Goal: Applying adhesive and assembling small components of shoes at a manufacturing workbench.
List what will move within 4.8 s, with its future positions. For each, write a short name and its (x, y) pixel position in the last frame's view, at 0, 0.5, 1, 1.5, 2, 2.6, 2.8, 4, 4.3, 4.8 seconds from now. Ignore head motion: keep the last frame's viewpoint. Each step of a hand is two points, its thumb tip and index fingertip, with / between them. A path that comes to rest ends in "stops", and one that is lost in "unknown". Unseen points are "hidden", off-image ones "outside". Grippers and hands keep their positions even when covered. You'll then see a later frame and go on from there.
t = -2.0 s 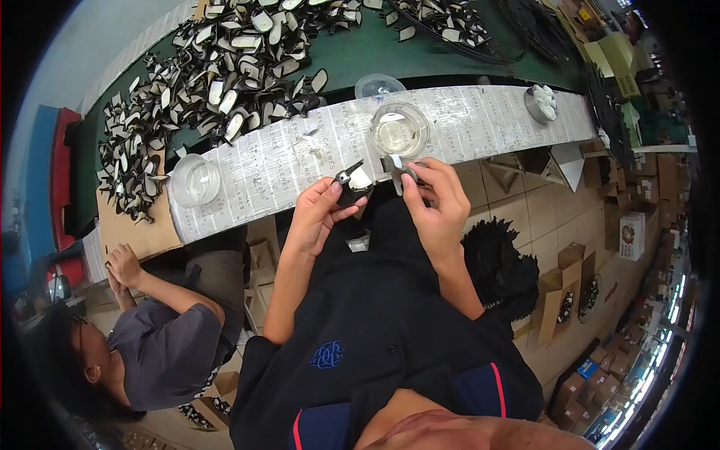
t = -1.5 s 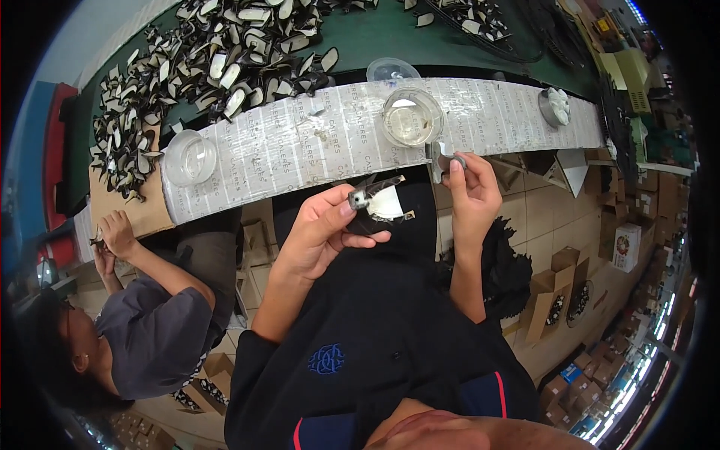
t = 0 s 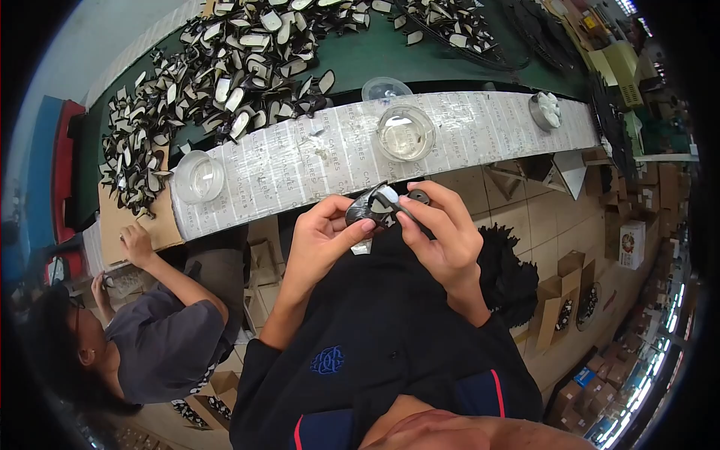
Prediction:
small metal tool with white pad: (398, 202) (447, 150) (444, 108) (447, 106) (420, 133) (409, 134) (408, 135) (447, 139) (445, 139) (455, 148)
black and cream shoe component: (371, 207) (369, 213) (354, 134) hidden hidden hidden hidden hidden hidden hidden
left hand: (368, 224)/(366, 213) (358, 222)/(362, 212) (340, 133)/(347, 137) (391, 49)/(386, 58) (314, 133)/(314, 153) (309, 129)/(309, 148) stops
right hand: (403, 214)/(408, 198) (461, 150)/(465, 140) (455, 109)/(454, 106) (456, 109)/(456, 106) (437, 136)/(438, 130) (417, 140)/(418, 133) (413, 142)/(415, 134) (458, 141)/(460, 138) (455, 146)/(458, 139) (460, 158)/(461, 149)

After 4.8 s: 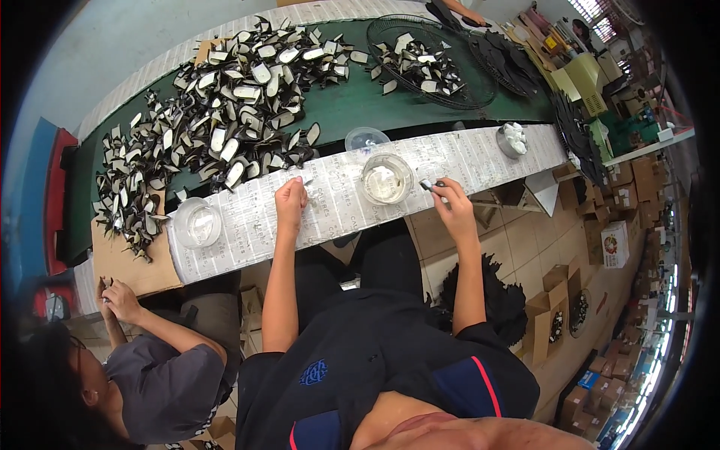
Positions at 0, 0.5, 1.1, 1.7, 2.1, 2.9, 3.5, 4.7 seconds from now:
small metal tool with white pad: (432, 188) (453, 194) (456, 208) (436, 197) (433, 199) (399, 197) (421, 192) (370, 224)
black and cream shoe component: (313, 134) (313, 134) (316, 125) (278, 208) (304, 202) (309, 216) (319, 223) (340, 218)
left hand: (299, 178)/(299, 195) (304, 155)/(295, 147) (304, 125)/(297, 123) (290, 216)/(281, 213) (298, 201)/(296, 187) (305, 222)/(303, 216) (317, 230)/(314, 227) (332, 225)/(333, 212)
right hand: (437, 196)/(437, 188) (465, 201)/(461, 199) (465, 216)/(461, 212) (449, 208)/(446, 206) (448, 206)/(443, 204) (410, 205)/(412, 199) (428, 199)/(432, 192) (374, 239)/(380, 231)

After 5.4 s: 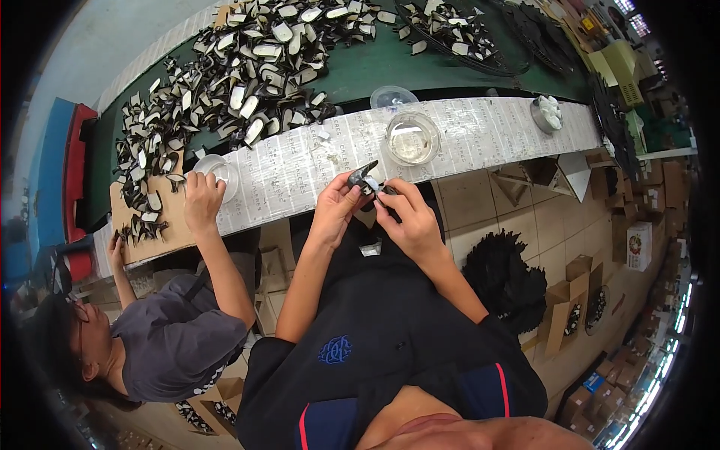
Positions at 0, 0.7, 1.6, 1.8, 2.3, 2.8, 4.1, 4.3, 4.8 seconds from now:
small metal tool with white pad: (378, 188) (389, 185) (403, 168) (405, 167) (384, 181) (386, 180) (448, 134) (445, 124) (433, 128)
black and cream shoe component: (362, 181) (365, 182) (370, 181) (369, 183) (363, 181) (364, 180) (357, 184) (343, 216) (367, 123)
left hand: (359, 186)/(362, 174) (358, 188)/(361, 174) (359, 187)/(364, 177) (356, 187)/(364, 178) (353, 184)/(360, 179) (353, 184)/(358, 179) (346, 194)/(357, 173) (340, 215)/(355, 193) (362, 126)/(372, 117)
right hand: (382, 206)/(386, 196) (397, 199)/(402, 188) (408, 181)/(413, 171) (413, 178)/(420, 169) (391, 196)/(397, 183) (389, 195)/(395, 183) (465, 134)/(462, 131) (462, 126)/(458, 125) (447, 130)/(445, 127)

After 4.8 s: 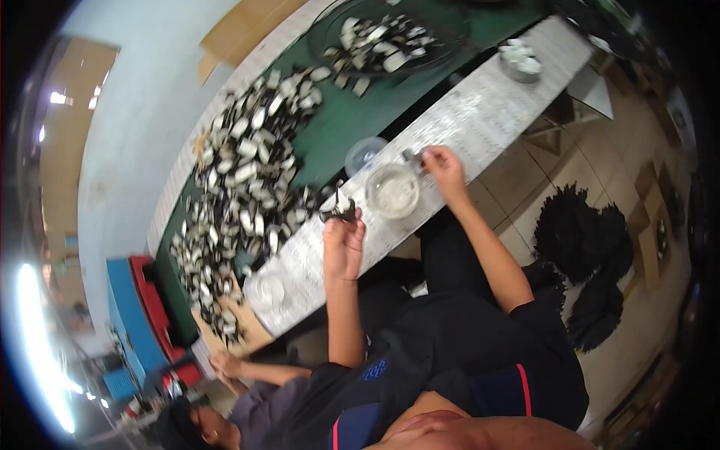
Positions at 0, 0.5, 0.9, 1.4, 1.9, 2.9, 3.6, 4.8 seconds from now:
small metal tool with white pad: (414, 160) (412, 161) (423, 159) (412, 162) (412, 166) (428, 159) (377, 257) (376, 271)
black and cream shoe component: hidden hidden hidden (284, 148) (345, 257) (342, 247) (370, 249) (368, 257)
left hand: (333, 216)/(342, 200) (281, 137)/(264, 131) (299, 170)/(284, 150) (293, 152)/(286, 141) (349, 256)/(352, 243) (342, 260)/(318, 244) (364, 259)/(365, 241) (364, 265)/(363, 246)
right hand: (427, 155)/(425, 152) (421, 155)/(420, 153) (429, 152)/(428, 152) (421, 154)/(421, 156) (423, 154)/(423, 156) (444, 157)/(443, 155) (389, 270)/(386, 264) (388, 278)/(388, 269)

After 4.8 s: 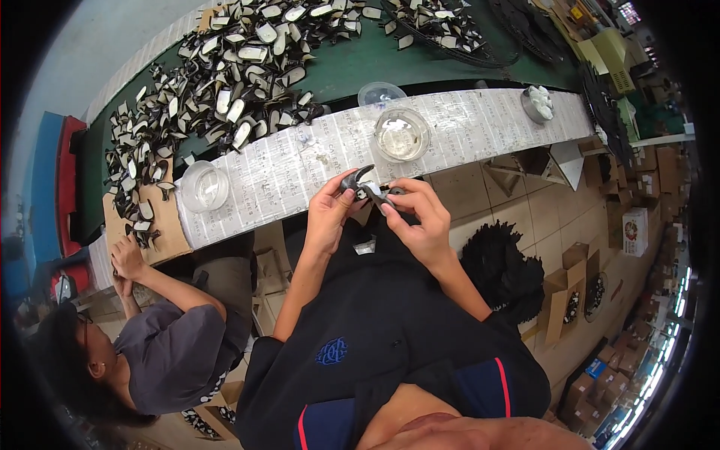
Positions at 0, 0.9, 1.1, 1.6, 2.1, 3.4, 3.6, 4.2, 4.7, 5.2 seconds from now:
small metal tool with white pad: (379, 193) (377, 182) (388, 174) (397, 173) hidden (441, 119) (438, 120) (432, 118) (441, 110) (432, 108)
black and cream shoe component: (359, 183) (361, 184) (363, 183) (363, 181) (360, 183) (335, 156) (344, 65) hidden hidden hidden
black and cream shoe component: hidden hidden hidden hidden hidden hidden hidden hidden (243, 44) (227, 112)
left hand: (353, 188)/(356, 171) (358, 192)/(359, 173) (356, 191)/(358, 174) (344, 185)/(354, 172) (347, 185)/(356, 172) (320, 157)/(328, 152) (334, 70)/(344, 66) (266, 73)/(259, 63) (256, 49)/(254, 45) (262, 107)/(257, 102)
right hand: (387, 207)/(395, 196) (385, 201)/(389, 190) (392, 189)/(399, 180) (404, 186)/(412, 178) unknown

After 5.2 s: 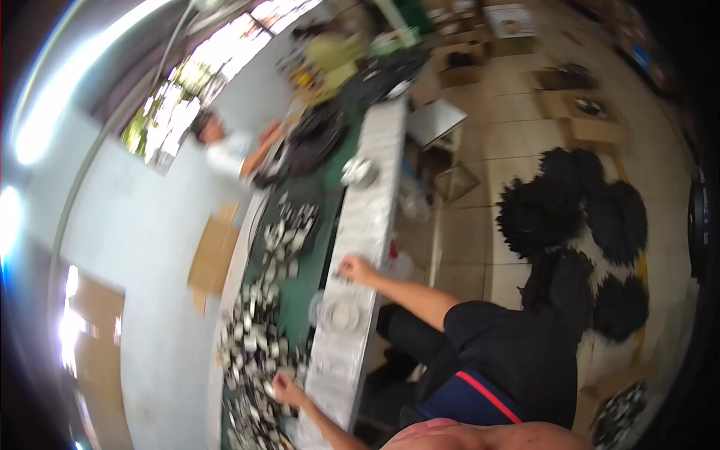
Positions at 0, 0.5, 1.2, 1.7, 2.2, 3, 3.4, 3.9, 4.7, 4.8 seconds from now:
small metal tool with white pad: (340, 273) (346, 267) (349, 269) (344, 275) (344, 357) (346, 363) (348, 363) (343, 360) (340, 342) (342, 343)
black and cream shoe component: (273, 387) (327, 367) (340, 374) (345, 371) (350, 361) stops
left hand: (285, 371)/(281, 371) (332, 372)/(319, 372) (342, 382)/(338, 379) (346, 378)/(344, 371) (352, 368)/(350, 361) stops
right hand: (342, 267)/(345, 266) (345, 259)/(348, 260) (349, 260)/(351, 260) (348, 265)/(350, 266) (357, 362)/(351, 357) (358, 367)/(352, 363) (356, 363)/(353, 357) (354, 362)/(349, 357) (351, 344)/(347, 338) (351, 345)/(348, 339)

